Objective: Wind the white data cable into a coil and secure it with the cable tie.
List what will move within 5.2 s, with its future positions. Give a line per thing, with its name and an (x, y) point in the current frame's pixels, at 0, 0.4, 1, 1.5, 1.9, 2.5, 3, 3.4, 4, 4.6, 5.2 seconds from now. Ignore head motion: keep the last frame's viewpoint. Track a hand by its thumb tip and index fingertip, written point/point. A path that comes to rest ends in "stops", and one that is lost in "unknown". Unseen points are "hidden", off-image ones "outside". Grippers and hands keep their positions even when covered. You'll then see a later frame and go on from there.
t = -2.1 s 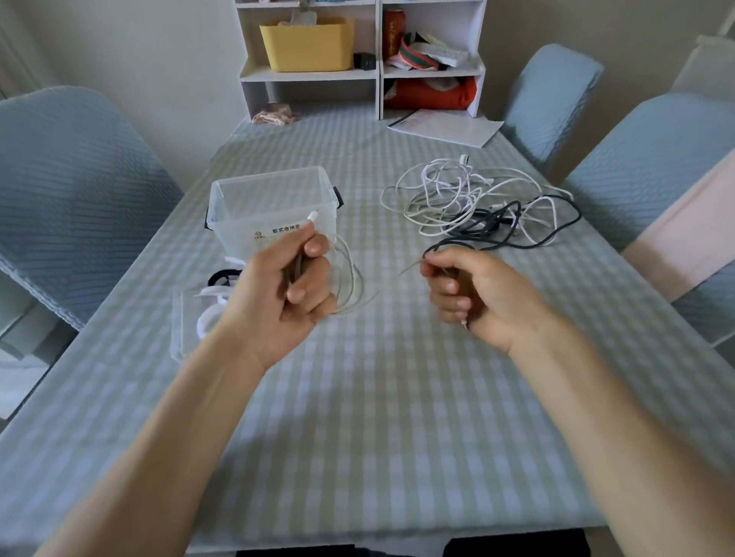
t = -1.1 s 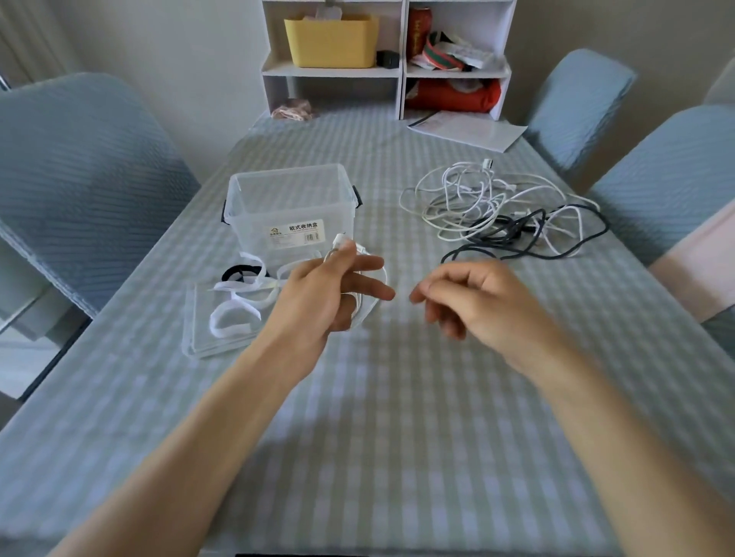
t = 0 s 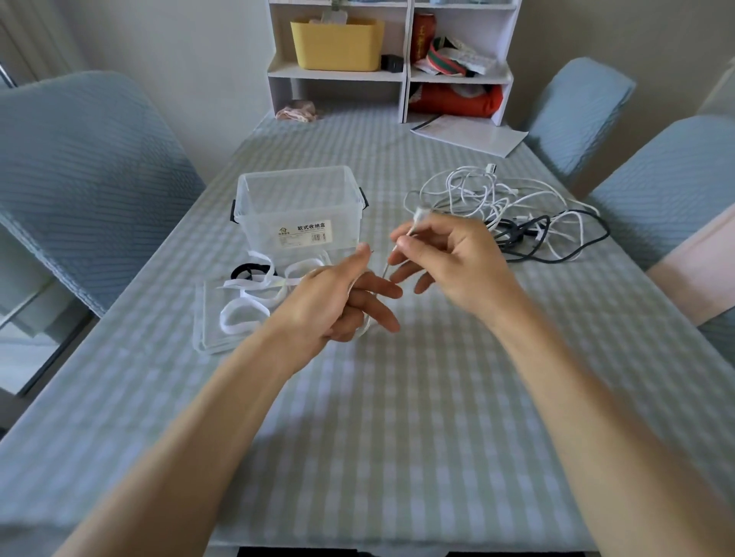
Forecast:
white data cable: (367, 301) (346, 281) (330, 270) (343, 255) (343, 282) (353, 294) (344, 309) (345, 310) (366, 283) (395, 319) (421, 310)
left hand: (365, 246)/(392, 299) (330, 225)/(366, 257) (326, 230)/(338, 248) (320, 218)/(332, 248) (333, 227)/(316, 270) (344, 253)/(320, 281) (355, 258)/(328, 289) (351, 248)/(331, 292) (359, 260)/(364, 273) (367, 300)/(368, 298) (389, 299)/(396, 300)
right hand: (400, 242)/(393, 243) (367, 277)/(360, 271) (358, 287)/(362, 277) (356, 292)/(368, 279) (365, 269)/(353, 255) (360, 289)/(358, 296) (366, 299)/(380, 316) (351, 290)/(345, 259) (376, 262)/(397, 285) (409, 296)/(437, 311) (437, 281)/(467, 297)

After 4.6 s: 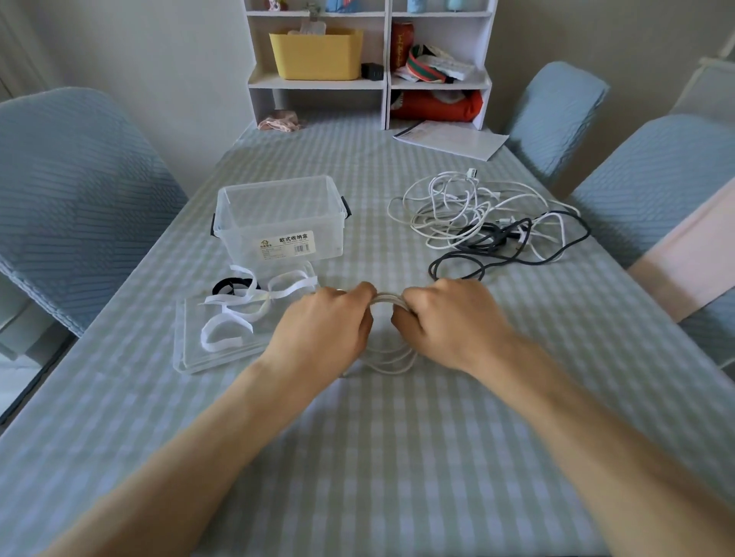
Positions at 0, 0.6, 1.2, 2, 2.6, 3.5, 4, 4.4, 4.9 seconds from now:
white data cable: (385, 331) (410, 320) (406, 326) (427, 324) (409, 338) (397, 320) (407, 330) (413, 328) (386, 331)
left hand: (355, 313)/(357, 311) (378, 312)/(385, 312) (370, 309)/(388, 321) (380, 294)/(357, 326) (386, 305)/(373, 322) (382, 286)/(383, 315) (400, 294)/(396, 329) (405, 296)/(417, 335) (388, 289)/(359, 314)
right hand: (397, 308)/(425, 321) (425, 291)/(455, 306) (410, 308)/(425, 317) (430, 303)/(451, 318) (411, 310)/(438, 332) (447, 272)/(472, 309) (410, 311)/(438, 332) (424, 299)/(449, 332) (400, 322)/(431, 353)

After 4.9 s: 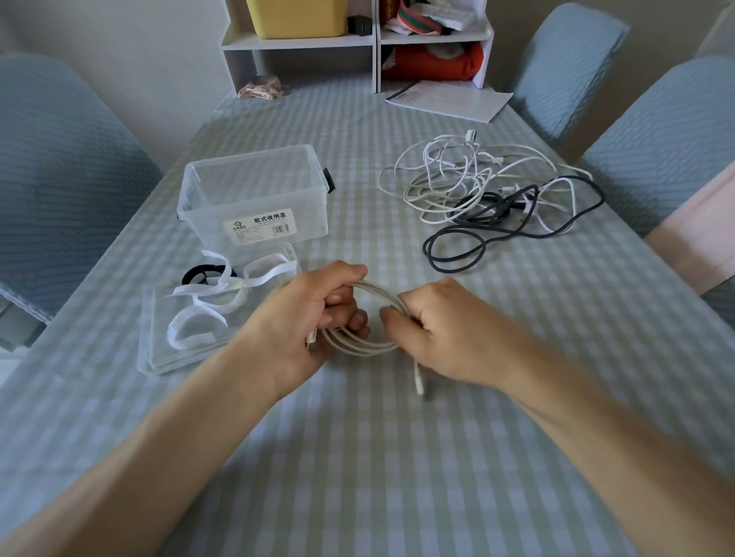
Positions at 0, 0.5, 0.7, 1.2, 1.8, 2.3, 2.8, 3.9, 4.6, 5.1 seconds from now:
white data cable: (367, 319) (386, 294) (390, 290) (390, 273) (366, 281) (371, 314) (396, 287) (381, 310) (373, 322) (378, 310)
left hand: (369, 271)/(333, 302) (366, 244)/(353, 296) (375, 256)/(350, 300) (361, 235)/(377, 289) (347, 234)/(320, 278) (373, 259)/(342, 301) (403, 322)/(379, 227) (349, 292)/(342, 299) (363, 300)/(335, 319) (338, 297)/(331, 310)
right hand: (383, 307)/(419, 341) (399, 269)/(404, 299) (402, 260)/(411, 295) (407, 247)/(414, 297) (371, 288)/(385, 326) (376, 295)/(379, 319) (404, 282)/(418, 308) (378, 291)/(396, 327) (384, 302)/(398, 324) (384, 260)/(406, 333)

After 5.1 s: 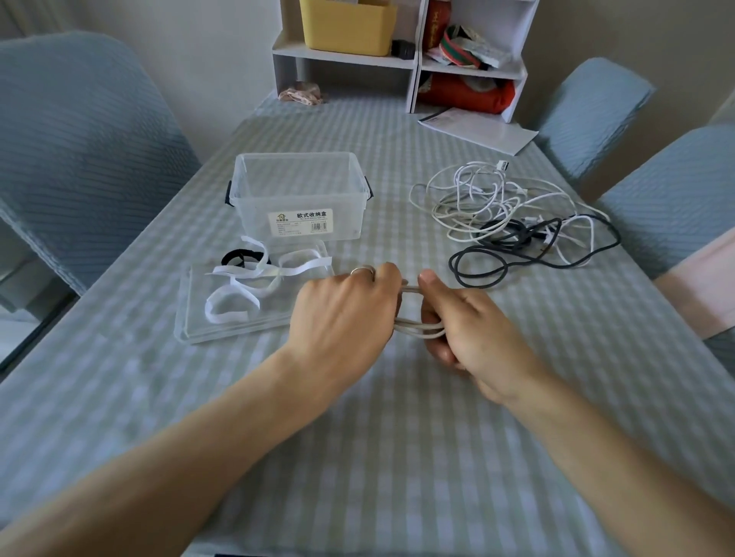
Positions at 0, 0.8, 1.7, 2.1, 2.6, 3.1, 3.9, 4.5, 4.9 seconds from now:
white data cable: (411, 312) (405, 325) (410, 308) (403, 308) (409, 321) (376, 339) (185, 322) (175, 335) (378, 332)
white cable tie: (230, 302) (230, 302) (230, 302) (230, 302) (230, 302) (230, 302) (254, 296) (299, 325) (440, 364)
left hand: (372, 297)/(367, 307) (385, 329)/(376, 330) (407, 258)/(370, 311) (398, 264)/(363, 305) (407, 275)/(383, 317) (325, 382)/(337, 347) (166, 335)/(147, 332) (162, 337)/(137, 347) (360, 328)/(350, 328)
right hand: (423, 267)/(438, 335) (417, 286)/(442, 330) (428, 267)/(441, 330) (411, 317)/(415, 275) (406, 310)/(425, 308) (391, 385)/(401, 358) (274, 290)/(271, 283) (310, 330)/(325, 331) (458, 385)/(450, 370)

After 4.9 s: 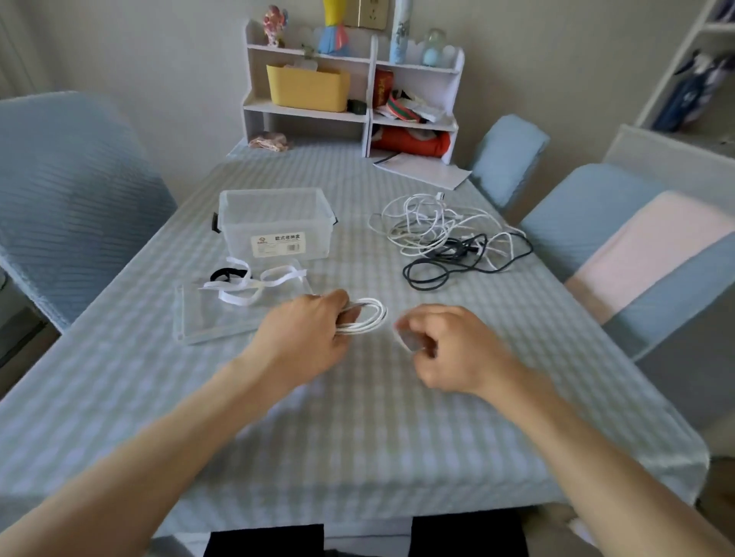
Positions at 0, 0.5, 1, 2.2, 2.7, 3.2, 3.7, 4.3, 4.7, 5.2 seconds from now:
white data cable: (357, 317) (390, 283) (385, 278) (378, 333) (376, 335) (384, 332) (391, 333) (393, 336) (400, 337) (392, 335)
white cable tie: (407, 339) (447, 301) (427, 291) (418, 338) (404, 359) (399, 362) (399, 335) (404, 339) (403, 349) (402, 327)
left hand: (342, 315)/(335, 314) (413, 286)/(428, 285) (416, 299)/(404, 312) (381, 321)/(407, 295) (375, 313)/(404, 291) (339, 341)/(353, 329) (371, 325)/(375, 313) (385, 349)/(395, 342) (391, 347)/(405, 335) (387, 348)/(399, 338)
right hand: (421, 354)/(415, 346) (455, 300)/(458, 300) (448, 299)/(445, 300) (414, 336)/(408, 349) (393, 353)/(398, 346) (391, 359)/(387, 304) (388, 348)/(402, 340) (392, 352)/(403, 335) (392, 359)/(393, 315) (403, 368)/(405, 347)

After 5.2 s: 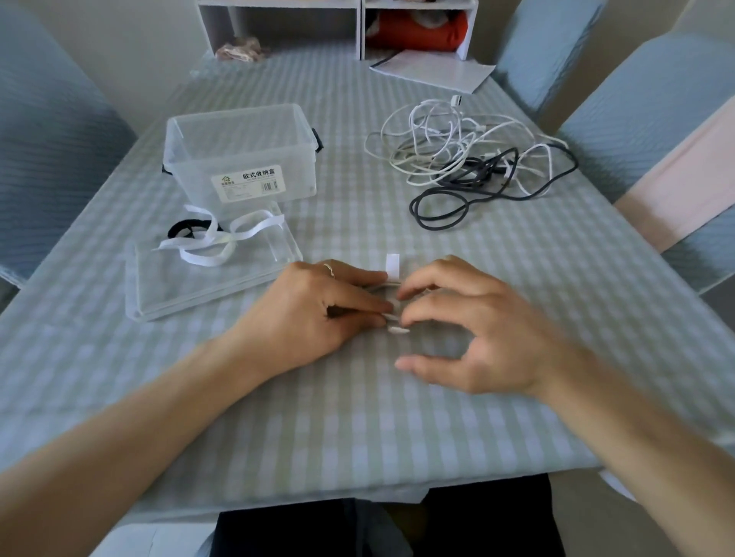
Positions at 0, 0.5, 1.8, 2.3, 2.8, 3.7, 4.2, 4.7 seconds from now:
white data cable: (385, 304) (386, 307) (388, 310) (386, 314) (388, 312) (398, 304) (383, 284) (379, 281)
white cable tie: (394, 299) (392, 299) (394, 313) (395, 319) (396, 317) (397, 304) (395, 287) (387, 286)
left hand: (379, 320)/(394, 306) (379, 324)/(390, 310) (381, 325)/(399, 311) (381, 326)/(395, 318) (380, 326)/(396, 322) (389, 302)/(382, 314) (386, 284)/(390, 294) (383, 286)/(394, 284)
right hand: (399, 348)/(401, 319) (388, 296)/(394, 301) (398, 299)/(395, 301) (397, 307)/(396, 306) (401, 301)/(404, 301) (405, 297)/(400, 298) (403, 290)/(397, 288) (410, 288)/(401, 288)

